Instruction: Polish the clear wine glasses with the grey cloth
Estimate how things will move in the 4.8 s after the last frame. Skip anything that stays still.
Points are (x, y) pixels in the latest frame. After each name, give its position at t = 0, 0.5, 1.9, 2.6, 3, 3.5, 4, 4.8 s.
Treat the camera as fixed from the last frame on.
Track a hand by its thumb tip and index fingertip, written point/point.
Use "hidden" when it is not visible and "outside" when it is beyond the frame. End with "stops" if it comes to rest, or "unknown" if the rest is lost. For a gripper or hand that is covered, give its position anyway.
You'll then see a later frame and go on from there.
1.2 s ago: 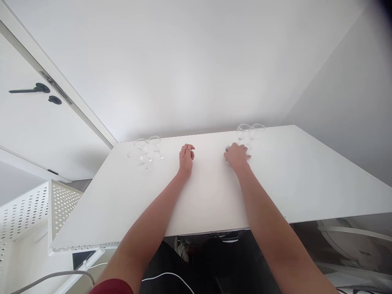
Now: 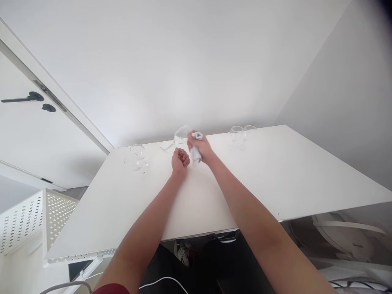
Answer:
grey cloth: (196, 149) (204, 149) (201, 147) (208, 156) (205, 147) stops
clear wine glass: (180, 138) (189, 147) (197, 150) (203, 158) (198, 150) stops
left hand: (177, 146)/(184, 154) (183, 145)/(188, 143) (201, 154)/(193, 145) (206, 162)/(201, 152) (198, 153)/(193, 152) (192, 149)/(184, 155) (190, 147)/(185, 155) (191, 150)/(186, 156)
right hand: (186, 139)/(189, 142) (208, 135)/(197, 140) (203, 140)/(201, 140) (209, 161)/(205, 159) (208, 145)/(207, 146) (207, 151)/(205, 153) (203, 155)/(200, 147) (205, 153)/(203, 149)

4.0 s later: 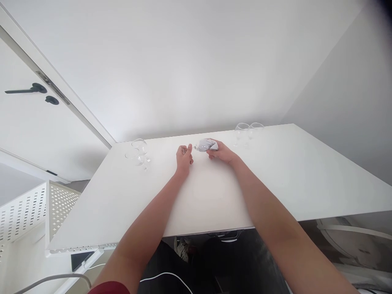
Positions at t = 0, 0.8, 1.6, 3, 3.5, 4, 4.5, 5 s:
grey cloth: (208, 145) (210, 145) (212, 145) (216, 135) (204, 142) (207, 141) (203, 140) (209, 141)
clear wine glass: (200, 146) (202, 146) (205, 147) (200, 140) (200, 140) (200, 139) (199, 138) (204, 142)
left hand: (193, 143)/(188, 151) (194, 147)/(188, 152) (200, 151)/(192, 151) (194, 147)/(193, 147) (196, 146)/(197, 148) (199, 147)/(199, 153) (196, 146)/(196, 149) (203, 149)/(203, 156)
right hand: (207, 152)/(203, 144) (209, 150)/(207, 145) (208, 154)/(207, 149) (225, 129)/(218, 136) (212, 136)/(205, 137) (218, 131)/(205, 133) (210, 138)/(208, 129) (211, 144)/(208, 136)

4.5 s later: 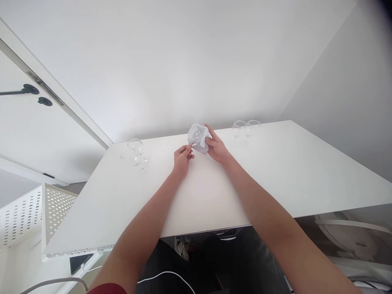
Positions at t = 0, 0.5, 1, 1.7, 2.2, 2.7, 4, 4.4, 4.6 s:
grey cloth: (200, 139) (205, 140) (204, 138) (210, 145) (197, 148) (200, 157) (198, 149) (209, 146) (209, 145)
clear wine glass: (195, 137) (201, 141) (200, 141) (204, 145) (197, 139) (190, 147) (183, 146) (197, 148) (196, 149)
left hand: (192, 145)/(193, 149) (200, 148)/(200, 156) (196, 147)/(196, 152) (201, 151)/(200, 156) (196, 147)/(195, 149) (186, 143)/(188, 142) (184, 143)/(179, 136) (205, 154)/(198, 141) (204, 152)/(196, 142)
right hand: (207, 137)/(204, 127) (208, 143)/(205, 135) (204, 139)/(205, 128) (212, 131)/(204, 137) (197, 144)/(193, 142) (193, 145)/(194, 152) (197, 142)/(197, 145) (203, 145)/(206, 146) (203, 144)/(206, 143)

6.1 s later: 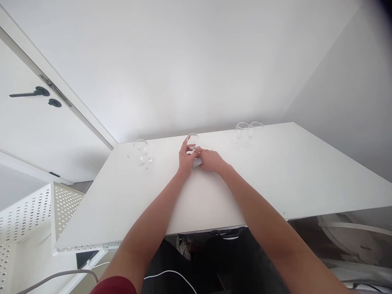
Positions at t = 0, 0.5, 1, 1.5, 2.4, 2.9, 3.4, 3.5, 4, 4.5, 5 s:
grey cloth: (197, 162) (206, 167) (252, 163) (251, 161) (233, 170) (136, 172) (212, 153) (219, 152) (217, 148) (207, 149) (207, 140)
clear wine glass: (194, 145) (208, 146) (263, 142) (261, 141) stops
clear wine glass: (138, 158) (138, 158) (138, 158) (138, 158) (138, 158) (138, 159) (194, 139) (202, 142) (197, 144) (190, 146) (182, 145)
left hand: (199, 147)/(190, 136) (190, 144)/(186, 139) (190, 145)/(190, 146) (190, 145)/(191, 148) (190, 143)/(188, 157) (191, 144)/(189, 158) unknown
right hand: (202, 164)/(192, 160) (209, 169)/(203, 161) (257, 168)/(250, 158) (254, 165)/(248, 155) (237, 171)/(229, 164) (147, 173)/(133, 155) (198, 143)/(201, 141) (208, 143)/(211, 142) (218, 132)/(210, 133) (205, 140)/(204, 140) (212, 137)/(213, 135)

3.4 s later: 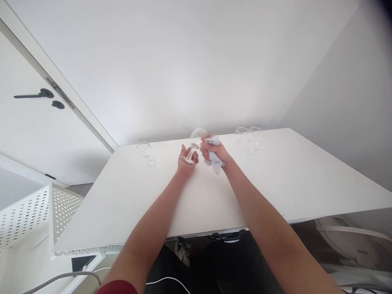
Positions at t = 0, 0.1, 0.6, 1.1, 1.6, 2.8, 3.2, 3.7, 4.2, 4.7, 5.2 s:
grey cloth: (214, 156) (220, 155) (218, 151) (208, 152) (208, 143) (207, 148) stops
clear wine glass: (197, 142) (204, 145) (199, 148) (192, 149) (184, 148) (200, 151) stops
right hand: (201, 145)/(203, 144) (210, 146)/(213, 145) (220, 136)/(211, 137) (207, 143)/(205, 144) (213, 140)/(214, 138) (204, 153)/(203, 138) (206, 150)/(204, 139) (203, 151)/(201, 141) (204, 150)/(203, 140) stops

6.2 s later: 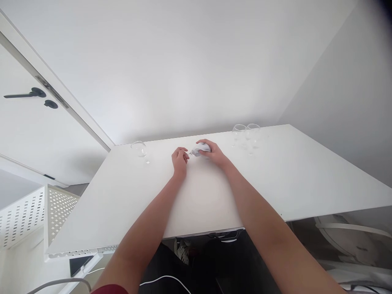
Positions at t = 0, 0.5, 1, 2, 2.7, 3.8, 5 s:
grey cloth: (202, 149) (209, 144) (210, 139) (201, 145) (204, 144) (207, 147) hidden
clear wine glass: (197, 151) (205, 147) (193, 139) (189, 138) (197, 139) (204, 149) (195, 143)
left hand: (186, 150)/(189, 152) (202, 153)/(202, 153) (192, 147)/(194, 147) (189, 146)/(190, 148) (193, 147)/(196, 145) (203, 154)/(201, 162) (186, 144)/(191, 142)
right hand: (200, 151)/(199, 144) (205, 143)/(208, 138) (214, 136)/(213, 135) (203, 153)/(198, 142) (214, 139)/(207, 137) (209, 140)/(208, 138) unknown

